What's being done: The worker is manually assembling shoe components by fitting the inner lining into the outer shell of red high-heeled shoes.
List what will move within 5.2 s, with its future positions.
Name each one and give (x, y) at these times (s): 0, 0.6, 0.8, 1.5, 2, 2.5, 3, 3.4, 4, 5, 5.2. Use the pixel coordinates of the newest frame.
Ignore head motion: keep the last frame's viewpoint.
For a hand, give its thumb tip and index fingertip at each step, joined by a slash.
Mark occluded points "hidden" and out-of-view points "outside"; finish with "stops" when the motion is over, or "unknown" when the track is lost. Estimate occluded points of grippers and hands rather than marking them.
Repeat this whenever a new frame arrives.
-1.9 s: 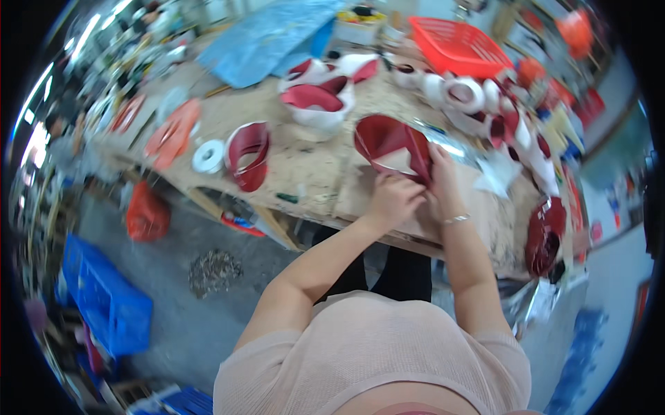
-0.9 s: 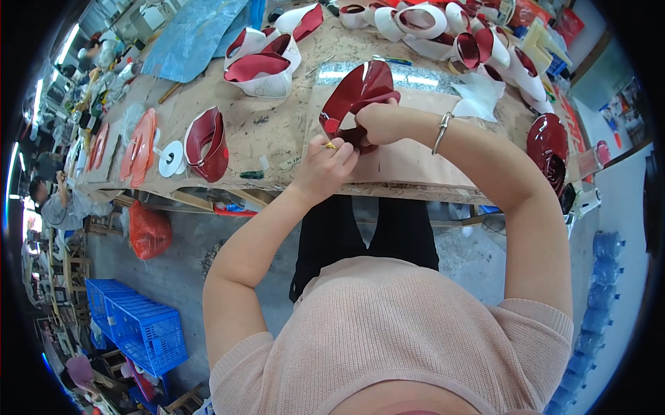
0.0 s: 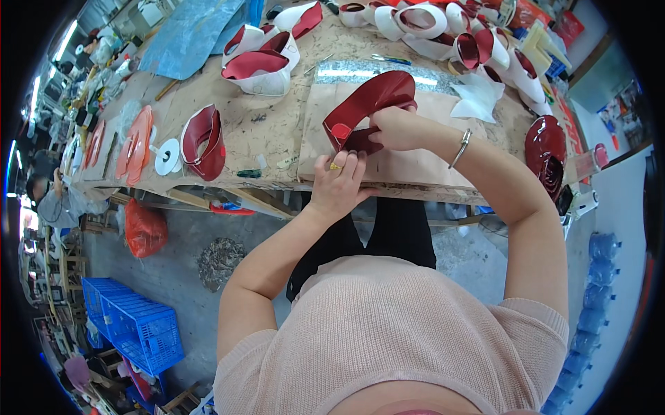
glossy red shoe upper with white-backed lining: (368, 110) (372, 109) (368, 110) (376, 121) (376, 116) (381, 124) (395, 114) (385, 124) (371, 101) (370, 121) (350, 120)
left hand: (375, 194)/(366, 155) (382, 196)/(375, 151) (380, 197)/(376, 151) (384, 198)/(382, 149) (382, 197)/(384, 148) (386, 198)/(389, 146) (364, 200)/(373, 155) (340, 164)/(341, 152) (377, 144)/(373, 131) (370, 165)/(371, 145) (367, 154)/(365, 137)
right hand: (376, 141)/(379, 135) (391, 140)/(385, 128) (408, 140)/(395, 124) (394, 133)/(399, 128) (401, 139)/(404, 129) (401, 141)/(401, 128) (378, 150)/(375, 132) (348, 178)/(358, 144) (395, 106)/(376, 110) (398, 89)/(380, 97) (385, 107)/(369, 116)

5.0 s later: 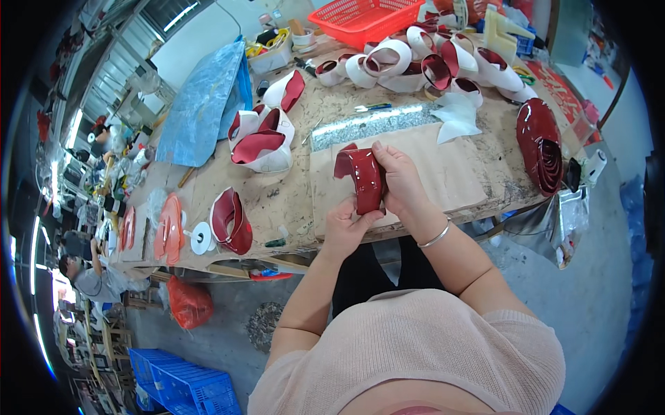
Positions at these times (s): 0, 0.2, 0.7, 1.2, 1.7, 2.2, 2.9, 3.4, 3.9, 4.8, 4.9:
glossy red shoe upper with white-backed lining: (363, 176) (344, 181) (341, 196) (362, 193) (374, 198) (381, 194) (398, 205) (389, 209) (391, 194) (394, 186) (403, 190)
left hand: (374, 214)/(371, 196) (367, 206)/(362, 191) (347, 207)/(344, 194) (346, 187)/(359, 175) (341, 199)/(346, 192) (357, 200)/(354, 195) (381, 197)/(374, 183) (402, 248)/(376, 215) (404, 243)/(376, 199) (406, 239)/(378, 184) (421, 236)/(390, 190)
right hand: (376, 142)/(364, 153) (368, 163)/(358, 174) (362, 235)/(370, 230) (374, 196)/(371, 193) (401, 181)/(392, 178) (402, 177)/(406, 173) (379, 191)/(370, 174) (370, 191)/(372, 180) (387, 181)/(381, 164) (388, 174)/(392, 159) (407, 179)/(408, 164)

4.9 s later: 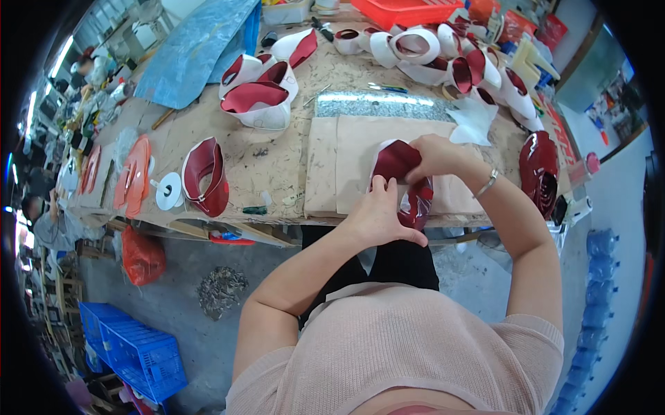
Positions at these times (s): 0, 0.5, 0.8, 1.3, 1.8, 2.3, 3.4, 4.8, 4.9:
glossy red shoe upper with white-backed lining: (403, 181) (398, 192) (402, 193) (408, 187) (408, 188) (414, 185) (410, 130) (203, 177) (203, 177)
left hand: (415, 233)/(390, 178) (381, 210)/(384, 187) (383, 200)/(393, 178) (399, 193)/(407, 169) (398, 193)/(404, 169) (406, 191)/(414, 169) (391, 180)/(397, 156) (246, 135)/(233, 123) (251, 111)/(241, 99)
right hand: (409, 171)/(411, 155) (390, 166)/(399, 156) (397, 167)/(404, 155) (414, 167)/(413, 148) (420, 170)/(413, 148) (436, 173)/(429, 149) (422, 135)/(428, 133) (389, 172)/(388, 159) (345, 157)/(340, 135)

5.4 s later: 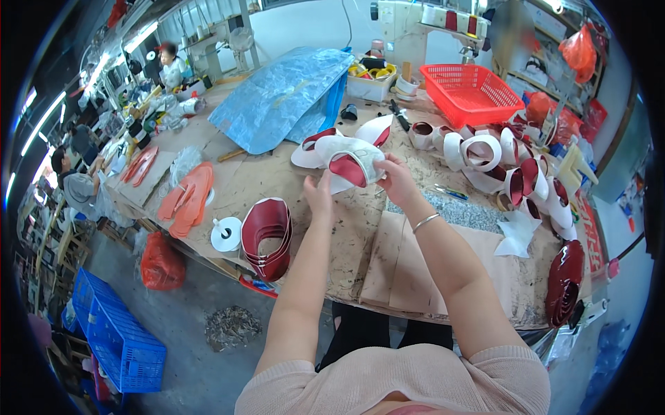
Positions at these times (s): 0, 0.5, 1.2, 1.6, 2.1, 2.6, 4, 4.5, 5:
glossy red shoe upper with white-backed lining: (352, 163) (388, 128) (429, 252) (438, 258) (431, 240) (437, 260) (427, 251) (427, 250) (429, 278)
white shoe upper with red interior: (339, 184) (351, 178) (360, 182) stops
thin white reinforcement piece: (514, 239) (514, 239) (514, 239) (514, 239) (512, 252) (515, 282) (429, 276) (425, 271) (424, 303)
left hand: (328, 175)/(308, 174) (335, 186)/(307, 170) (428, 263)/(410, 222) (461, 274)/(471, 254) (521, 231)/(521, 232) (454, 264)/(463, 248) (415, 281)/(412, 261) (435, 330)/(443, 283) (396, 320)/(410, 302)
right hand: (373, 163)/(374, 159) (413, 109)/(405, 103) (465, 191)/(459, 199) (514, 250)/(517, 251) (517, 264)/(521, 264) (517, 287)/(524, 285) (448, 277)/(449, 261) (462, 274)/(465, 257) (428, 324)/(430, 307)

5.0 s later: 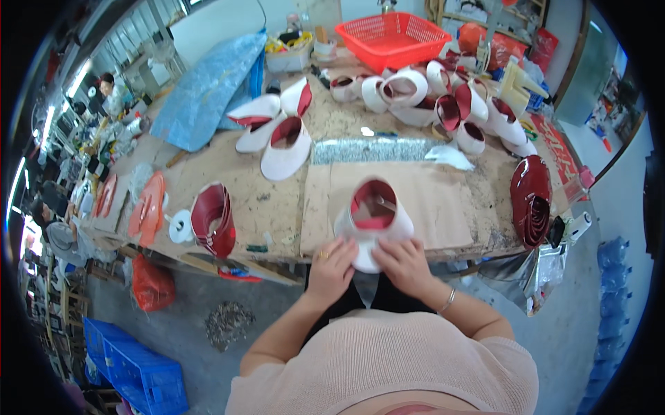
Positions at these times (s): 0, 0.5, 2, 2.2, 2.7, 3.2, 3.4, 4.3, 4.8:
glossy red shoe upper with white-backed lining: (373, 220) (355, 224) (344, 192) (361, 170) (372, 191) (370, 194) (354, 187) (364, 180) (390, 178)
left hand: (351, 269)/(356, 247) (348, 198)/(359, 183) (311, 170)/(330, 159) (346, 205)/(356, 196) (351, 219)/(360, 213) (351, 231)/(359, 226) (329, 194)/(342, 185) (327, 179)/(345, 165) (363, 209)/(366, 202)
right hand: (383, 266)/(377, 248) (393, 205)/(362, 203) (376, 176)/(370, 174) (377, 174)/(367, 168) (400, 165)/(395, 172) (402, 166)/(393, 170) (377, 182)/(371, 178) (374, 205)/(374, 192) (401, 221)/(396, 214)

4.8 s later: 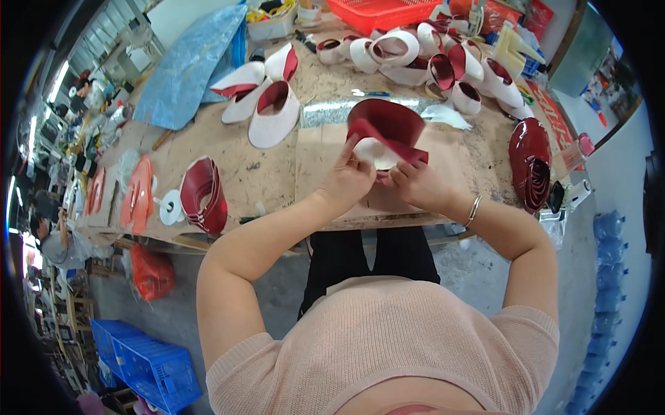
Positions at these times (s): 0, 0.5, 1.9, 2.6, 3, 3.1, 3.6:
glossy red shoe upper with white-backed lining: (386, 138) (389, 137) (368, 129) (372, 132) (366, 133) (365, 136) (367, 129)
left hand: (359, 171)/(361, 164) (368, 175)/(368, 170) (373, 169)/(363, 165) (371, 169)/(366, 159) (353, 173)/(357, 151) (354, 175)/(355, 157) (344, 167)/(348, 158)
right hand: (400, 183)/(394, 175) (401, 188)/(396, 177) (389, 164)/(391, 155) (381, 186)/(382, 172) (381, 186)/(379, 170) (385, 186)/(379, 170) (376, 188)/(373, 172)

